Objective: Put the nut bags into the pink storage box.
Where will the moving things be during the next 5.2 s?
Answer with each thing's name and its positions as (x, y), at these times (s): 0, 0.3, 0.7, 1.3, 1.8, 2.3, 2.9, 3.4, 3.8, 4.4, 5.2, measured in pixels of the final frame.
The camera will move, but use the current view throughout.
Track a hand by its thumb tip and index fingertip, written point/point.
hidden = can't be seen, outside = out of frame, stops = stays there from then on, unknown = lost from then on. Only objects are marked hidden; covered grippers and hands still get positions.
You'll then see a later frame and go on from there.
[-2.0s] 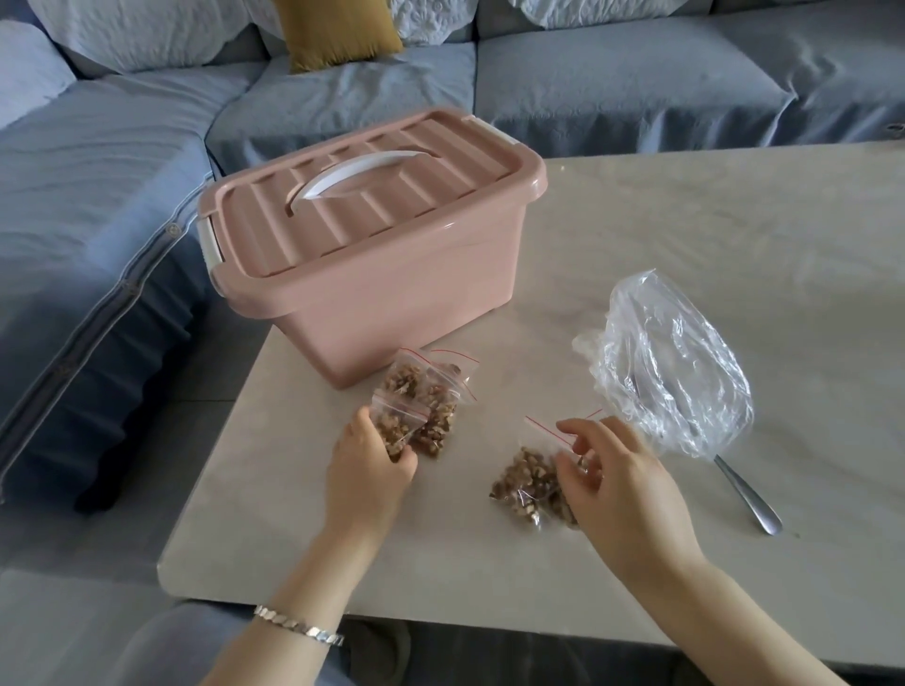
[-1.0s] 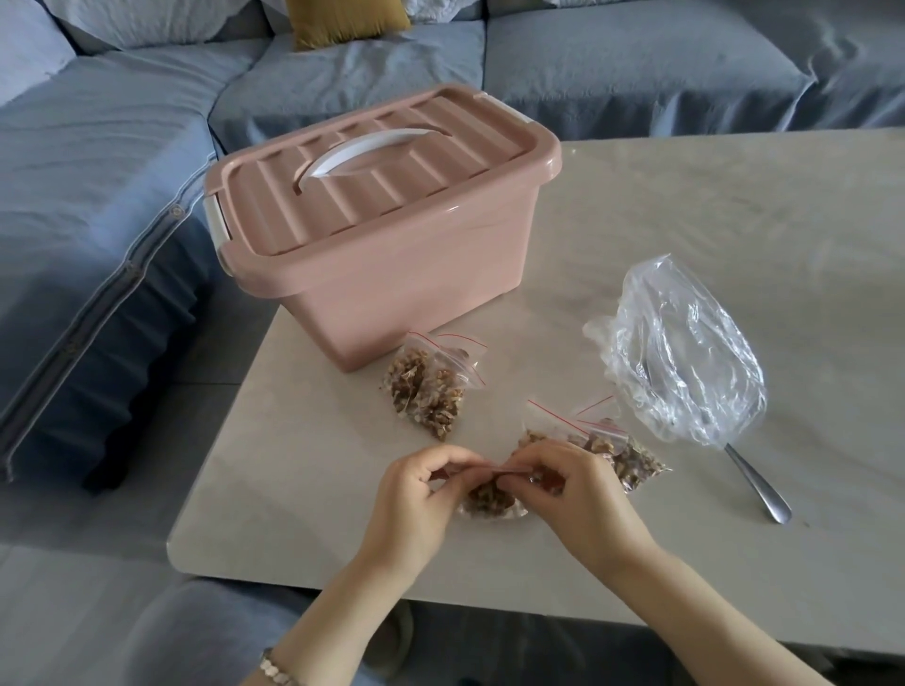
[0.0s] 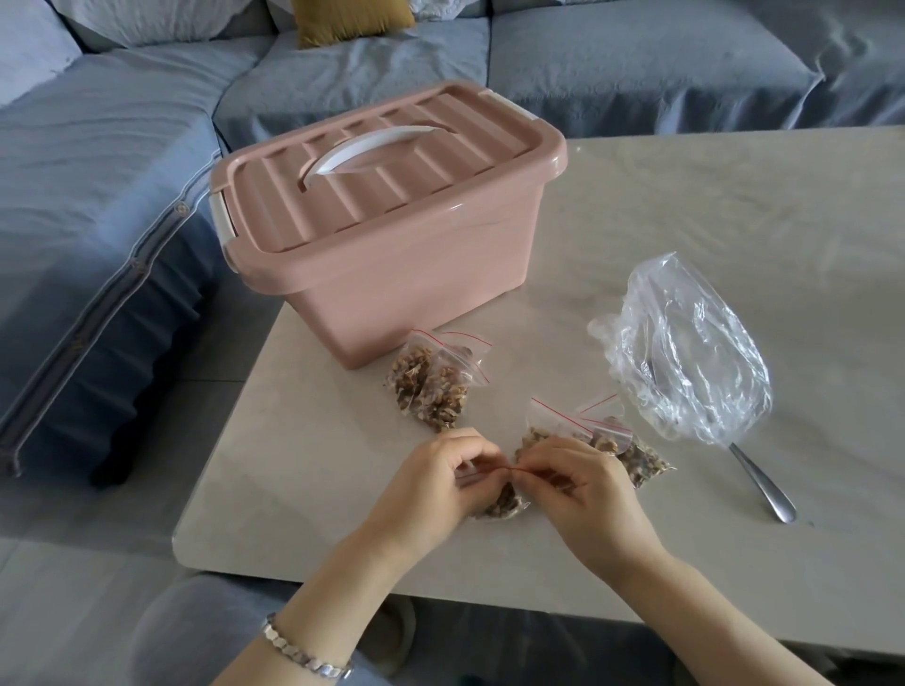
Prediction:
small zip bag of nuts: (499, 494) (507, 492) (508, 487) (506, 485) (498, 489) (495, 491) (477, 486) stops
small zip bag of nuts: (445, 393) (445, 393) (445, 393) (445, 393) (445, 393) (445, 393) (445, 393) (445, 393) (437, 404) (436, 464) (438, 466)
left hand: (511, 474)/(513, 478) (519, 469)/(519, 456) (494, 463)/(489, 464) (471, 463)/(478, 460) (483, 457)/(481, 462) (481, 467)/(481, 472) (452, 457)/(452, 469) (453, 405)/(462, 399) (398, 417)/(404, 387) (441, 449)/(452, 447) (443, 446)/(446, 442)
right hand: (511, 477)/(510, 482) (515, 469)/(514, 479) (528, 465)/(519, 473) (531, 456)/(527, 468) (483, 467)/(479, 468) (483, 473)/(487, 479) (510, 481)/(510, 481) (486, 376)/(497, 366) (454, 387)/(455, 387) (441, 460)/(436, 438) (459, 443)/(458, 450)

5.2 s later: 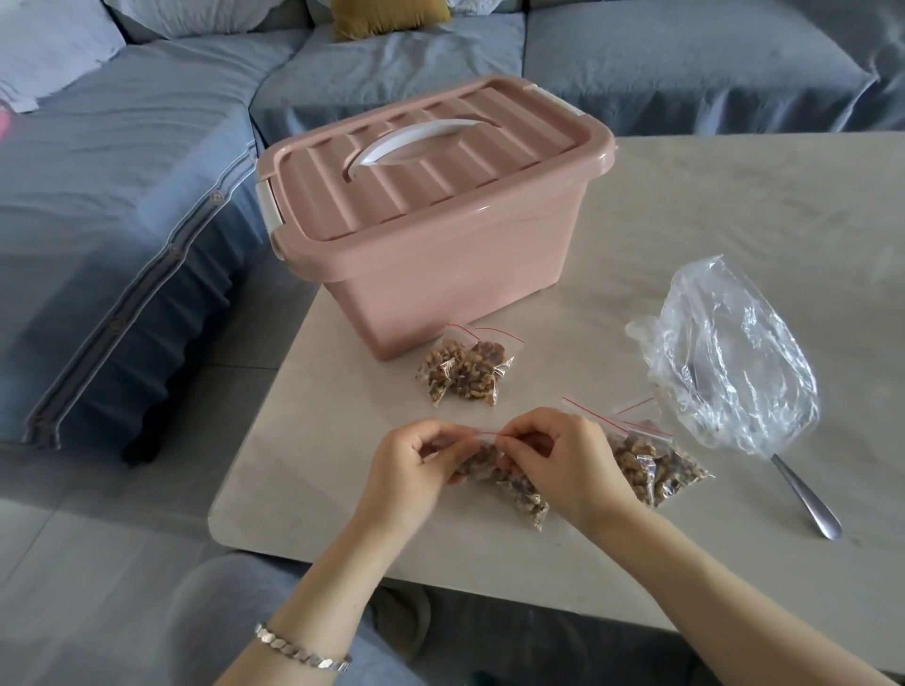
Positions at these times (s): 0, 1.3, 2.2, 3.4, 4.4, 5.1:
small zip bag of nuts: (482, 460) (456, 437) (572, 393) stops
small zip bag of nuts: (444, 365) (444, 365) (458, 388) (472, 460) (483, 456) (459, 444)
left hand: (479, 441)/(483, 437) (460, 422)/(441, 429) (470, 405)/(463, 375) (468, 439)/(472, 440) (477, 434)/(469, 436) (443, 411)/(449, 423)
right hand: (495, 439)/(494, 446) (460, 421)/(452, 421) (465, 377)/(481, 355) (496, 438)/(491, 444) (504, 438)/(497, 446) (475, 425)/(471, 424)

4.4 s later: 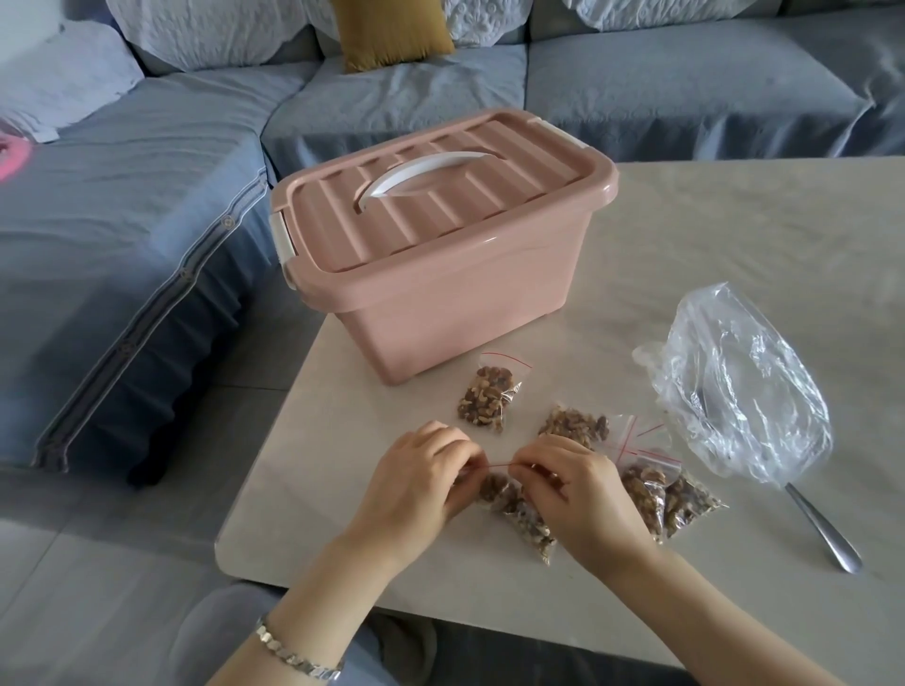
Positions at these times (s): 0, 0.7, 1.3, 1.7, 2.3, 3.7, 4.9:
small zip bag of nuts: (492, 485) (469, 474) (497, 489) (489, 490) stops
small zip bag of nuts: (491, 392) (491, 392) (491, 392) (487, 381) (524, 422) (523, 442) (515, 437)
left hand: (486, 463)/(478, 464) (452, 440)/(458, 452) (506, 438)/(512, 444) (454, 422)/(456, 393) (505, 424)/(515, 418) (525, 426)/(521, 430) (488, 431)/(485, 439)
right hand: (513, 467)/(506, 474) (484, 454)/(479, 452) (524, 355)/(527, 342) (504, 361)/(507, 366) (517, 425)/(517, 418) (525, 422)/(544, 416) (524, 421)/(517, 424)

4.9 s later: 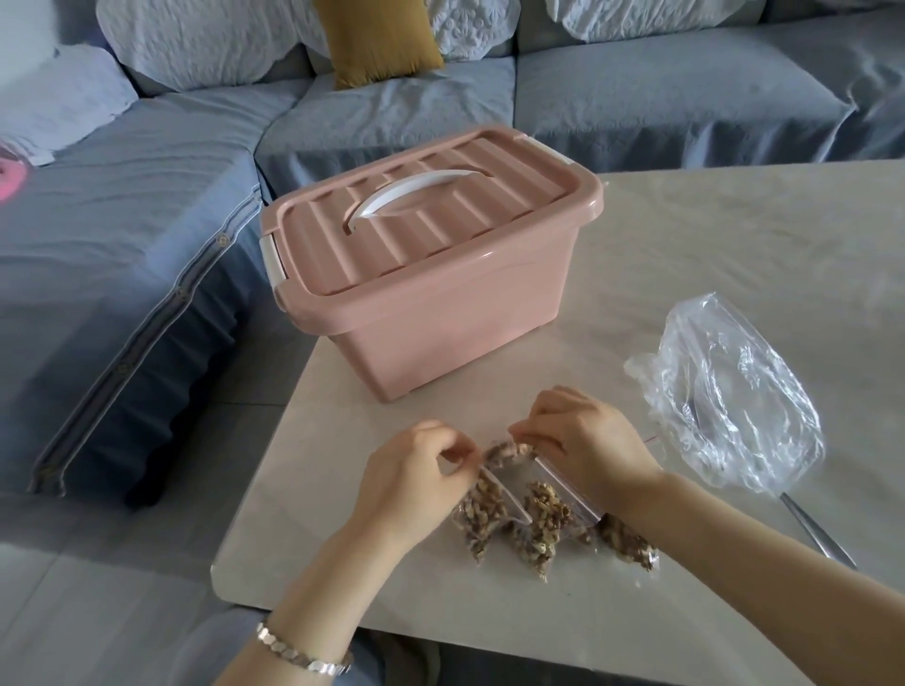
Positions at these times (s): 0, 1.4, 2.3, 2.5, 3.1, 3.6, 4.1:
pink box lid with white handle: (430, 216) (430, 216) (451, 238) (452, 239) (471, 195) (838, 203) (821, 302)
left hand: (481, 449)/(478, 457) (274, 254)/(272, 243) (289, 280)/(297, 299) (275, 322)/(286, 327) (296, 272)/(302, 264) (444, 319)/(407, 344) (442, 323)/(412, 316)
right hand: (516, 438)/(510, 441) (623, 203)/(622, 223) (484, 347)/(475, 301) (483, 346)/(476, 300) (510, 259)/(489, 215) (774, 255)/(782, 233) (791, 303)/(772, 296)

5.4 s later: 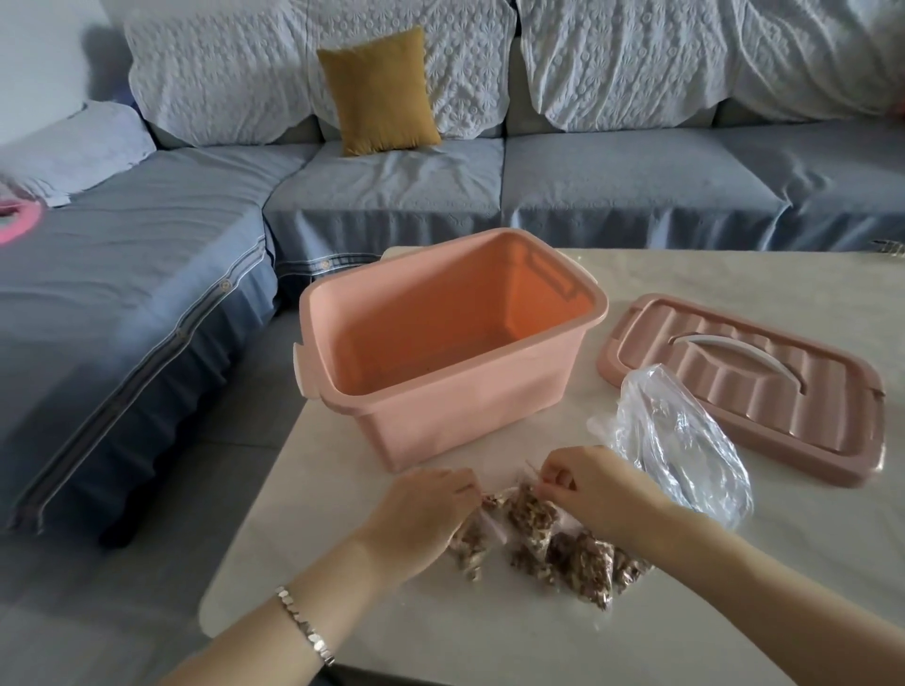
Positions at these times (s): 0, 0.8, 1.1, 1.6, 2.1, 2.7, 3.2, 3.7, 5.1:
small zip bag of nuts: (532, 512) (456, 312) (424, 344) (423, 343) (420, 351) stops
small zip bag of nuts: (543, 496) (543, 496) (543, 496) (543, 496) (543, 496) (543, 496) (543, 496) (543, 496) (495, 481)
small zip bag of nuts: (472, 542) (392, 332) (390, 352) (383, 353) (380, 359) stops
small zip bag of nuts: (496, 501) (496, 501) (496, 501) (496, 501) (496, 501) (471, 480) (446, 285) (387, 377) hidden
left hand: (458, 527)/(463, 526) (379, 301)/(377, 309) (375, 326)/(379, 329) (369, 342)/(380, 353) (372, 318)/(381, 307) (396, 382)/(383, 410) (353, 371)/(317, 321) (347, 373)/(303, 319) (518, 499)/(501, 492)
right hand: (529, 479)/(541, 487) (456, 278)/(449, 289) (428, 324)/(422, 328) (432, 324)/(435, 327) (430, 298)/(429, 294) (446, 473)/(459, 447) (423, 307)/(430, 260) (397, 374)/(398, 363) (532, 490)/(520, 433)

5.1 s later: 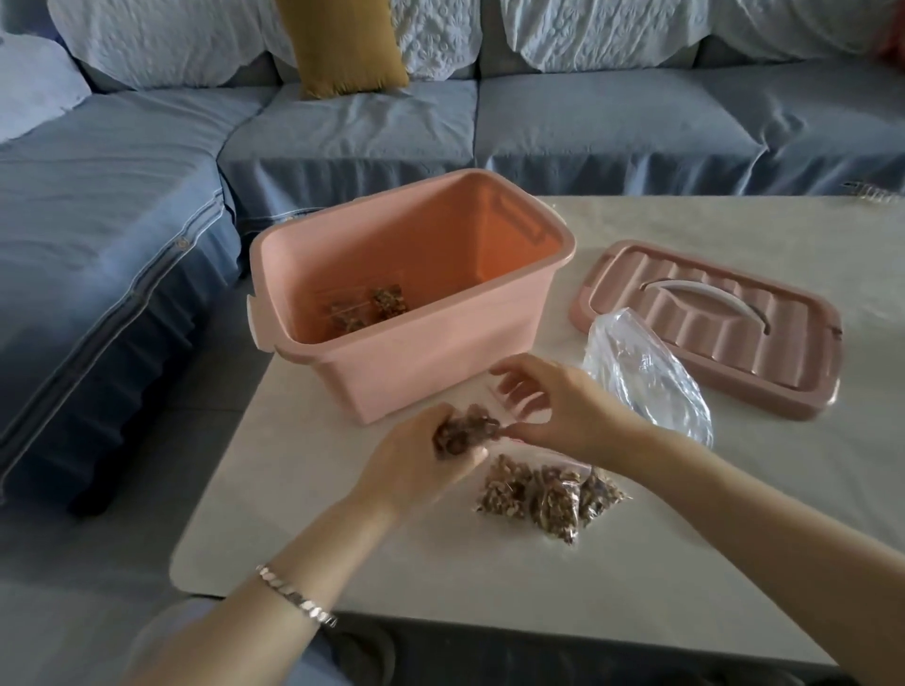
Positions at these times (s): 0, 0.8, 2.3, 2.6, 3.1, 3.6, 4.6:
small zip bag of nuts: (468, 430) (348, 260) hidden hidden hidden hidden hidden
small zip bag of nuts: (506, 487) (432, 245) hidden hidden hidden hidden hidden
small zip bag of nuts: (557, 499) (557, 499) (557, 499) (565, 506) (428, 393) (359, 317) (358, 346)
small zip bag of nuts: (600, 492) (600, 492) (600, 492) (591, 486) (556, 468) (406, 247) (393, 321)
left hand: (485, 443)/(469, 437) (336, 214)/(329, 223) (545, 434)/(553, 399) (533, 463)/(540, 460) (414, 354)/(417, 369) (356, 274)/(357, 284) (286, 285)/(277, 267)
right hand: (500, 433)/(487, 378) (429, 249)/(421, 225) (588, 451)/(586, 436) (592, 457)/(558, 429) (542, 445)/(537, 442) (406, 223)/(408, 228) (397, 289)/(387, 272)

